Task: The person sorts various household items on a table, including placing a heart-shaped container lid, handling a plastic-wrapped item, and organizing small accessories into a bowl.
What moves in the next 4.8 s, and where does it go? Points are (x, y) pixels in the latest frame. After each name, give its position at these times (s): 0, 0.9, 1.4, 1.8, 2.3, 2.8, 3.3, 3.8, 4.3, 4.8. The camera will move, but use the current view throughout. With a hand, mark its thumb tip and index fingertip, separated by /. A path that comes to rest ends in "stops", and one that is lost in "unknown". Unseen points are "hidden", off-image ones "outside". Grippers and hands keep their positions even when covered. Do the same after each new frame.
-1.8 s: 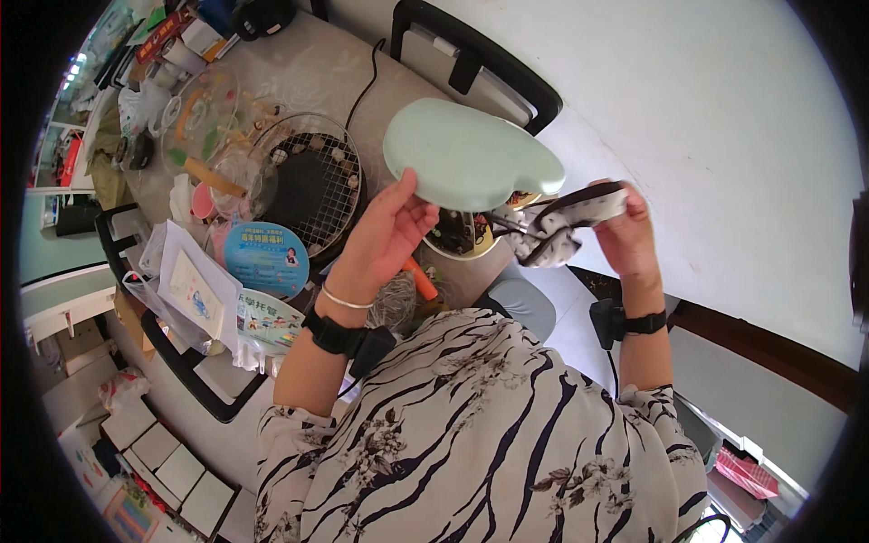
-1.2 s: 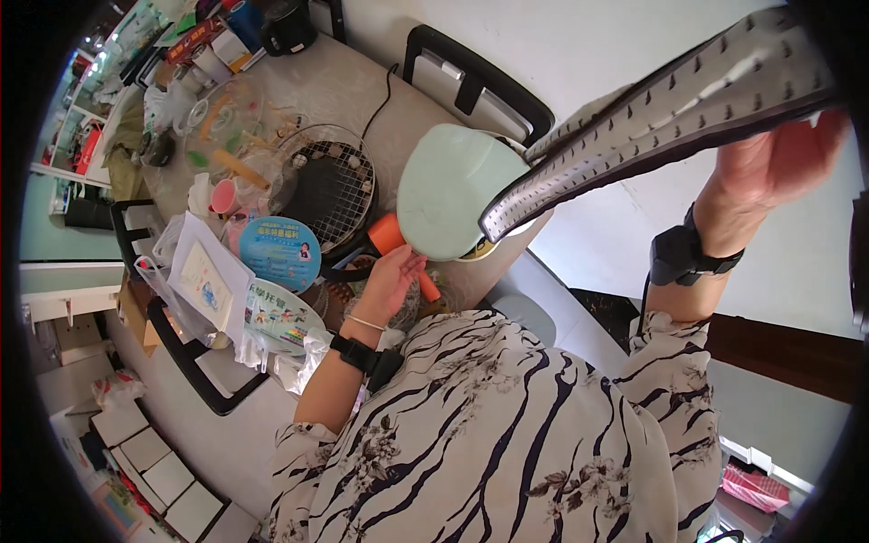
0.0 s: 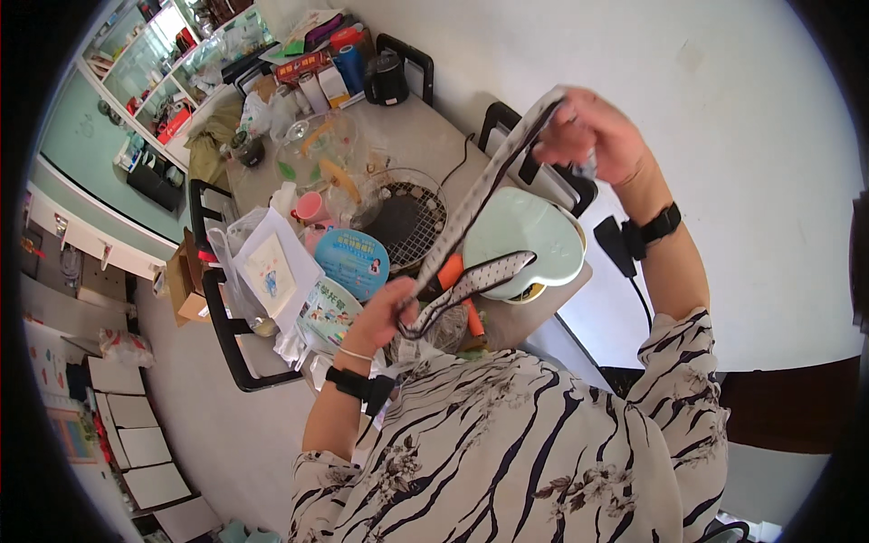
white patterned scarf with dark trim: (462, 224) (427, 248) (399, 253) (357, 262) (359, 272) (345, 247) (344, 268) (351, 267) (357, 275) (361, 278)
left hand: (410, 284)/(411, 294) (391, 268)/(408, 253) (414, 246)/(407, 205) (343, 230)/(341, 214) (363, 237)/(352, 238) (323, 228)/(337, 222) (327, 237)/(336, 228) (337, 234)/(343, 223) (324, 239)/(337, 225) (348, 247)/(337, 223)
right hand: (577, 95)/(553, 121) (485, 199)/(481, 189) (389, 215)/(386, 203) (337, 206)/(337, 192) (341, 219)/(337, 198) (330, 200)/(338, 184) (368, 227)/(348, 227) (366, 223)/(344, 216) (370, 225)/(360, 223) (359, 238)/(354, 231)

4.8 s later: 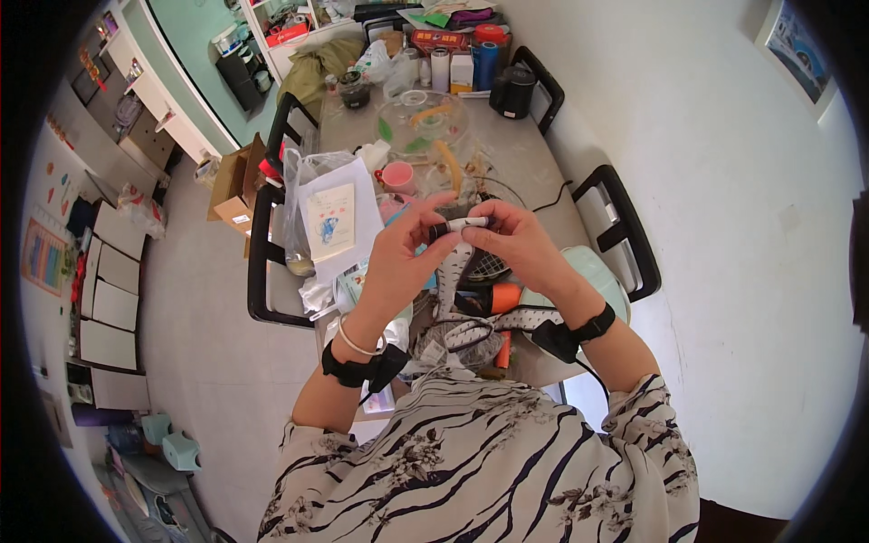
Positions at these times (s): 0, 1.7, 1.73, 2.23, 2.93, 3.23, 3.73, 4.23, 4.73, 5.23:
white patterned scarf with dark trim: (452, 271) (451, 282) (451, 282) (447, 284) (443, 277) (439, 261) (413, 278) (344, 298) (288, 312) (282, 380)
left hand: (455, 237)/(454, 210) (450, 252)/(459, 251) (449, 251)/(459, 250) (449, 250)/(449, 247) (439, 242)/(436, 223) (418, 220)/(423, 203) (400, 233)/(406, 212) (319, 253)/(308, 219) (255, 284)/(266, 266) (237, 365)/(229, 343)
right hand: (468, 234)/(464, 225) (476, 248)/(465, 238) (476, 250)/(465, 239) (462, 252)/(456, 234) (457, 237)/(448, 219) (439, 215)/(429, 201) (412, 227)/(407, 211) (332, 245)/(327, 227) (277, 263)/(257, 269) (247, 339)/(233, 340)

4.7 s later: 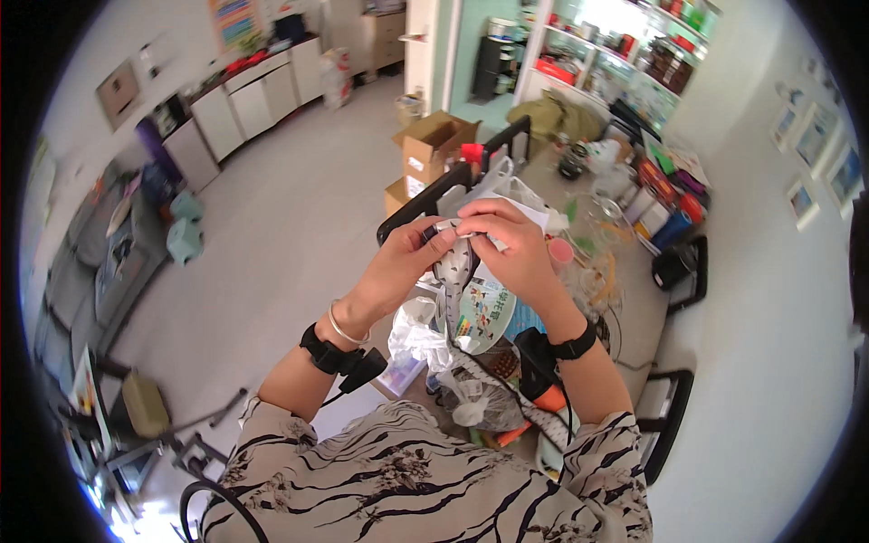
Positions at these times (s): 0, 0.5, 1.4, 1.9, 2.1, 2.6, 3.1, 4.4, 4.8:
white patterned scarf with dark trim: (454, 271) (399, 306) (447, 285) (451, 285) (460, 290) (460, 290) (502, 251) (491, 253) (482, 251)
left hand: (454, 232)/(466, 230) (382, 264)/(389, 244) (455, 227)/(462, 219) (456, 238)/(465, 221) (465, 243)/(475, 222) (474, 241)/(472, 226) (500, 225)/(501, 191) (499, 172)/(508, 165) (494, 184)/(502, 175)
right hand: (480, 237)/(468, 227) (406, 257)/(398, 247) (473, 246)/(476, 216) (476, 240)/(478, 229) (485, 244)/(487, 233) (487, 251)/(491, 226) (510, 157)/(521, 134) (521, 190)/(525, 171) (517, 197)/(518, 177)

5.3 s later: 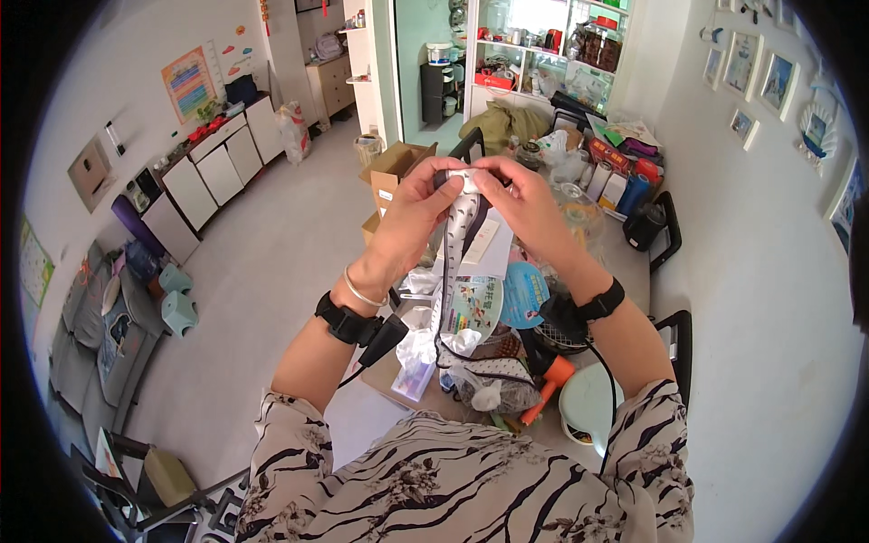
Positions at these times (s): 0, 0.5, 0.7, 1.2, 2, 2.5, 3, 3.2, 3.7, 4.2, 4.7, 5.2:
white patterned scarf with dark trim: (459, 231) (455, 238) (462, 242) (460, 244) (470, 248) (474, 244) (478, 242) (472, 234) (470, 244) stops
left hand: (460, 177)/(464, 173) (460, 187)/(464, 173) (467, 186)/(473, 170) (457, 183)/(461, 170) (459, 188)/(468, 184) (465, 194)/(472, 187) (476, 210)/(476, 187) (468, 208)/(466, 181) (463, 206)/(469, 189) (465, 204)/(472, 192) (472, 209)/(477, 198) (474, 230)/(471, 199)
right hand: (481, 181)/(475, 169) (477, 184)/(474, 170) (480, 191)/(478, 177) (481, 190)/(477, 174) (481, 200)/(481, 181) (491, 199)/(487, 179) (493, 204)/(490, 188) (486, 203)/(483, 187) (485, 205)/(486, 184) (485, 214)/(485, 195) (494, 210)/(491, 196) (486, 219)/(485, 198)

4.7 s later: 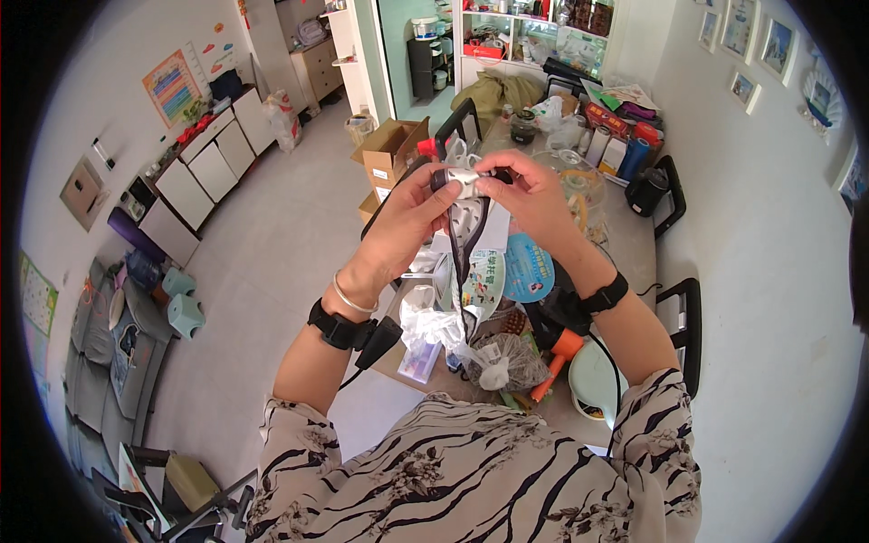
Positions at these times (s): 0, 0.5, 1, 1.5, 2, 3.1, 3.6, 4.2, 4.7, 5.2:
white patterned scarf with dark trim: (464, 217) (459, 220) (464, 221) (462, 219) (467, 218) (465, 252) (459, 240) (464, 237) (472, 245) (472, 260)
left hand: (459, 184)/(464, 172) (463, 206)/(458, 174) (456, 191)/(457, 170) (458, 184)/(460, 169) (458, 185)/(464, 177) (453, 216)/(463, 214) (446, 212)/(459, 209) (453, 217)/(459, 208) (471, 231)/(470, 210) (463, 219)/(478, 220)
right hand: (483, 184)/(479, 169) (475, 194)/(472, 171) (471, 195)/(470, 177) (470, 198)/(466, 177) (474, 196)/(471, 176) (473, 223)/(473, 207) (467, 227)/(469, 207) (472, 231)/(472, 199) (478, 225)/(477, 212) (479, 233)/(482, 212)

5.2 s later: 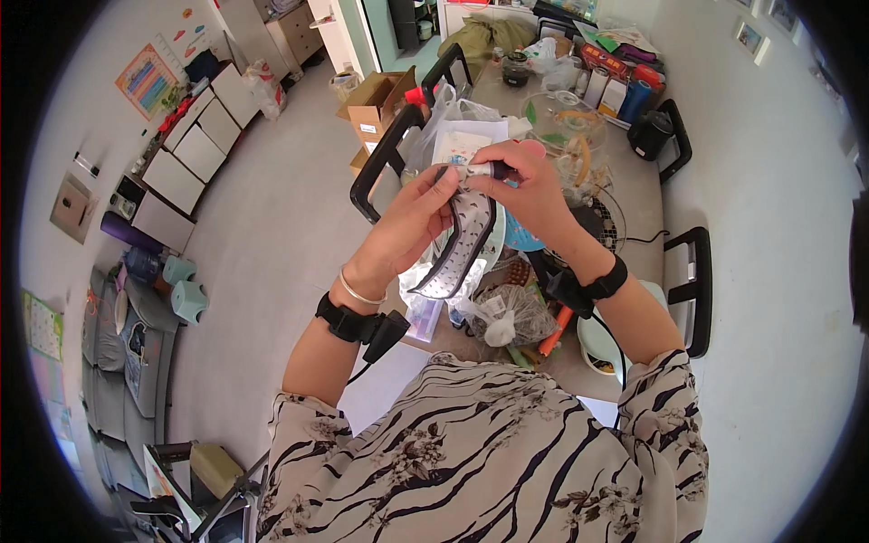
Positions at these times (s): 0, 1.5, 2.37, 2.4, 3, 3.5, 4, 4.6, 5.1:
white patterned scarf with dark trim: (468, 214) (474, 212) (476, 216) (477, 215) (483, 213) (493, 201) (493, 204) (495, 217) (545, 230)
left hand: (455, 170)/(472, 170) (465, 192)/(470, 175) (471, 192)/(476, 169) (473, 193)/(477, 169) (476, 203)/(481, 182) (480, 217)/(479, 195) (498, 218)/(500, 197) (483, 197)/(494, 193) (536, 206)/(541, 201)
right hand: (474, 184)/(476, 161) (478, 189)/(477, 166) (485, 200)/(486, 180) (485, 201)/(486, 184) (493, 208)/(491, 186) (516, 188)/(503, 177) (510, 183)/(503, 175) (516, 219)/(513, 190) (570, 242)/(565, 219)

